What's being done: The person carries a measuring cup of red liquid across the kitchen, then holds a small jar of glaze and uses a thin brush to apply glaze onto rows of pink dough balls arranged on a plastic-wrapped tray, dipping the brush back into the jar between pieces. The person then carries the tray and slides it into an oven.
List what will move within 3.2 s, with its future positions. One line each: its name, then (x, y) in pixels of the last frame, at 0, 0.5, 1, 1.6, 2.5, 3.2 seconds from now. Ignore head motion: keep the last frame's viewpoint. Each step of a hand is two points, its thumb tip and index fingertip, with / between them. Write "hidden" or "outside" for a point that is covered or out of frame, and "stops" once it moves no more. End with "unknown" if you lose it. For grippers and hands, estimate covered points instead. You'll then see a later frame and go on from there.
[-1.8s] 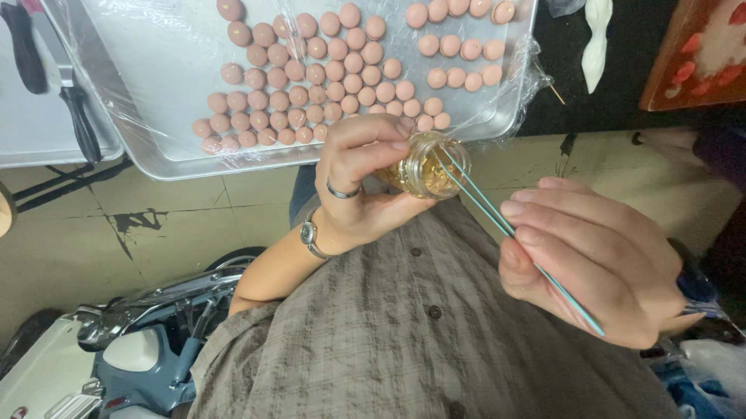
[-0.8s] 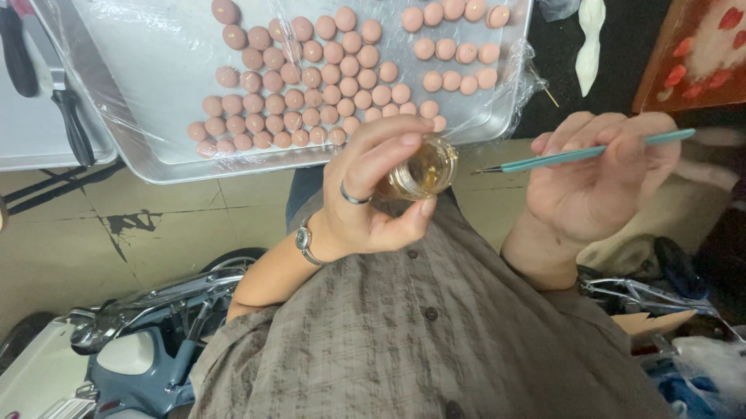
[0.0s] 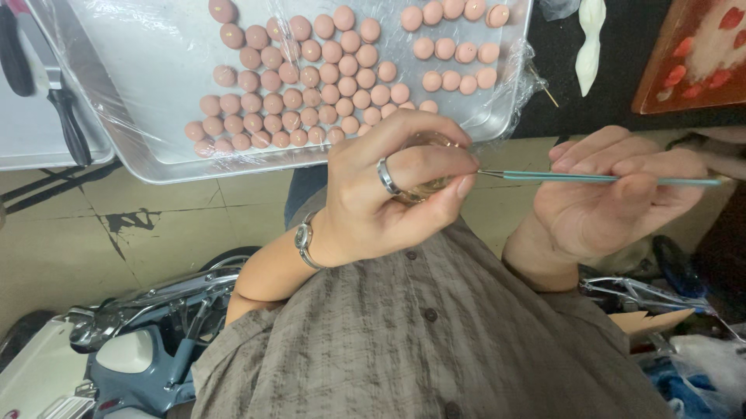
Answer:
small glass jar of gold flakes: (422, 172) (406, 160) (357, 159) (317, 157) (337, 167) (338, 164)
teal tweezers: (599, 178) (612, 164) (523, 39) (484, 62) (463, 142) (488, 116)
left hand: (470, 176)/(468, 161) (447, 161)/(441, 152) (389, 148)/(380, 143) (344, 139)/(338, 136) (372, 155)/(364, 146) (371, 153)/(363, 142)
right hand: (637, 190)/(635, 168) (640, 168)/(640, 151) (538, 29)/(536, 32) (501, 63)/(496, 56) (462, 141)/(480, 127) (491, 118)/(496, 112)

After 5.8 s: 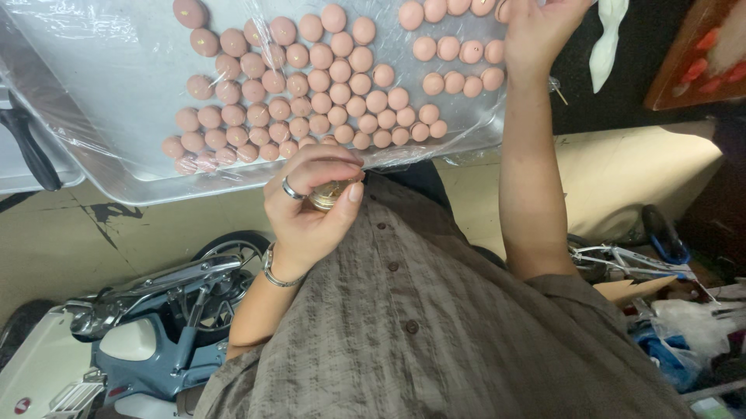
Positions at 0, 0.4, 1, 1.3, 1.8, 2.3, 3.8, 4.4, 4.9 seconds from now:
small glass jar of gold flakes: (329, 192) (326, 191) (320, 197) (314, 204) (232, 225) (178, 235) (215, 227) (255, 205) (274, 203)
teal tweezers: hidden hidden (469, 30) outside outside (261, 24) (317, 264) (419, 192) (385, 244)
left hand: (362, 181)/(349, 169) (357, 181)/(347, 169) (351, 185)/(339, 174) (346, 189)/(332, 178) (253, 202)/(231, 197) (217, 222)/(162, 212) (276, 202)/(200, 198) (318, 181)/(251, 171) (336, 181)/(273, 166)

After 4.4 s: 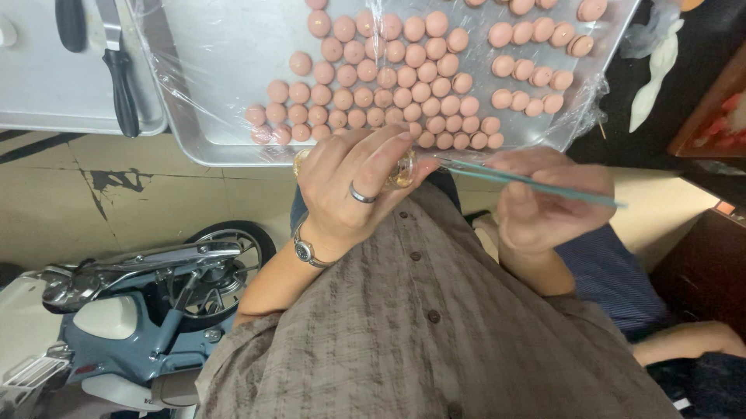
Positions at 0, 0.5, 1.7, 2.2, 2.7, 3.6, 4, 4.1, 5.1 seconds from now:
small glass jar of gold flakes: (382, 170) (401, 170) (414, 167) (412, 167) (412, 168) (404, 166) stops
teal tweezers: (527, 183) (495, 223) (606, 28) (603, 24) (602, 26) (575, 14) (571, 26) (579, 22) (581, 18)
left hand: (435, 159)/(404, 134) (452, 161)/(426, 133) (447, 169)/(433, 135) (442, 169)/(427, 136) (441, 168)/(428, 136) (434, 167)/(420, 134) (429, 168)/(415, 136) stops
right hand: (511, 182)/(545, 174) (471, 204)/(506, 206) (583, 8)/(589, 14) outside/(583, 10) (581, 8)/(594, 12) (581, 0)/(576, 11) (572, 18)/(576, 13) (581, 14)/(581, 11) (584, 13)/(579, 10)

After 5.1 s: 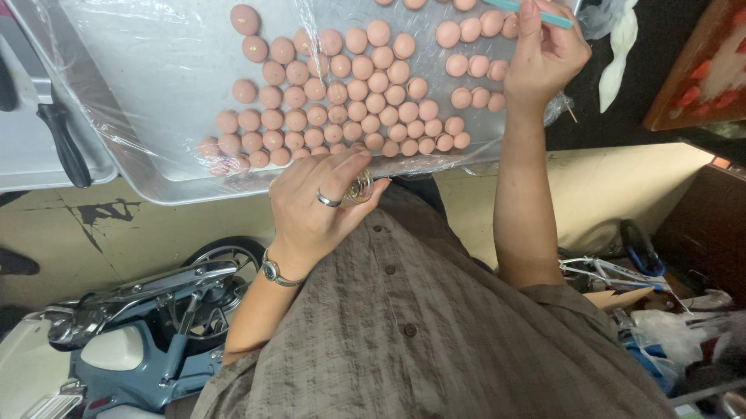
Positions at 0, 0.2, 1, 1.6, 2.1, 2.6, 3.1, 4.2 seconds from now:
right hand: (528, 4)/(524, 1) (526, 3)/(522, 1) outside outside/(530, 2) outside outside outside (536, 3)/(529, 4)

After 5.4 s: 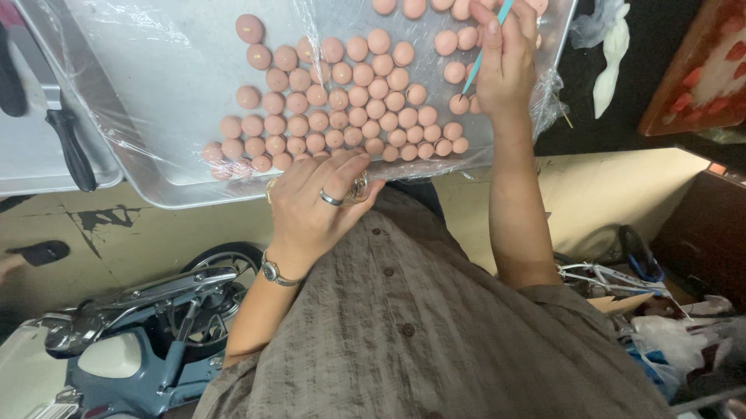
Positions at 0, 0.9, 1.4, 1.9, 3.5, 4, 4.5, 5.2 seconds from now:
small glass jar of gold flakes: (353, 186) (315, 194) (219, 155) outside outside stops
teal tweezers: (487, 44) (487, 75) (417, 87) (572, 47) hidden outside outside outside
left hand: (379, 181)/(361, 159) (358, 208)/(318, 170) (246, 161)/(187, 129) (328, 16)/outside (266, 96)/(243, 77) (200, 175)/(196, 181) outside outside
right hand: (496, 20)/(477, 6) (541, 49)/(524, 39) (484, 54)/(476, 42) (590, 37)/(588, 31) unknown

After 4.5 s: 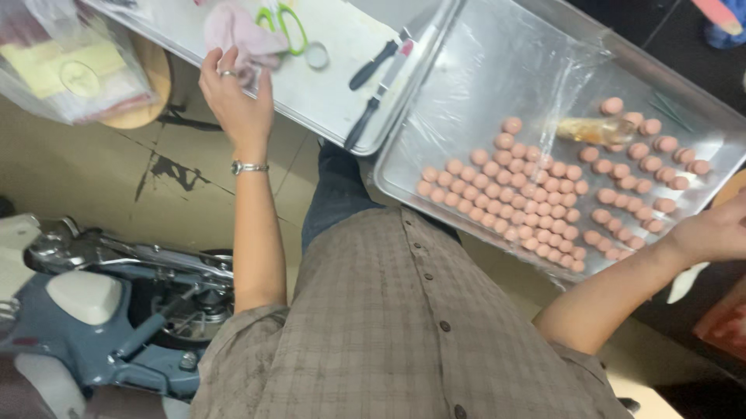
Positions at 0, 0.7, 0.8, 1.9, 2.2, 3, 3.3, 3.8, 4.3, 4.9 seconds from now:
small glass jar of gold flakes: (594, 130) (594, 130) (594, 130) (594, 130) (594, 130) (594, 130) (594, 130) (582, 133) (444, 155) (292, 103)
measuring cup of red liquid: hidden (282, 3) (255, 0) outside outside outside outside hidden hidden hidden
small white jar cap: (316, 55) (316, 55) (316, 55) (316, 55) (316, 55) (316, 55) (316, 55) (316, 55) (316, 55) (329, 69)
left hand: (269, 70)/(234, 44) outside outside outside outside (253, 7)/outside (508, 127)/(530, 106) (579, 149)/(607, 108) (447, 164)/(451, 124) (307, 121)/(284, 92)

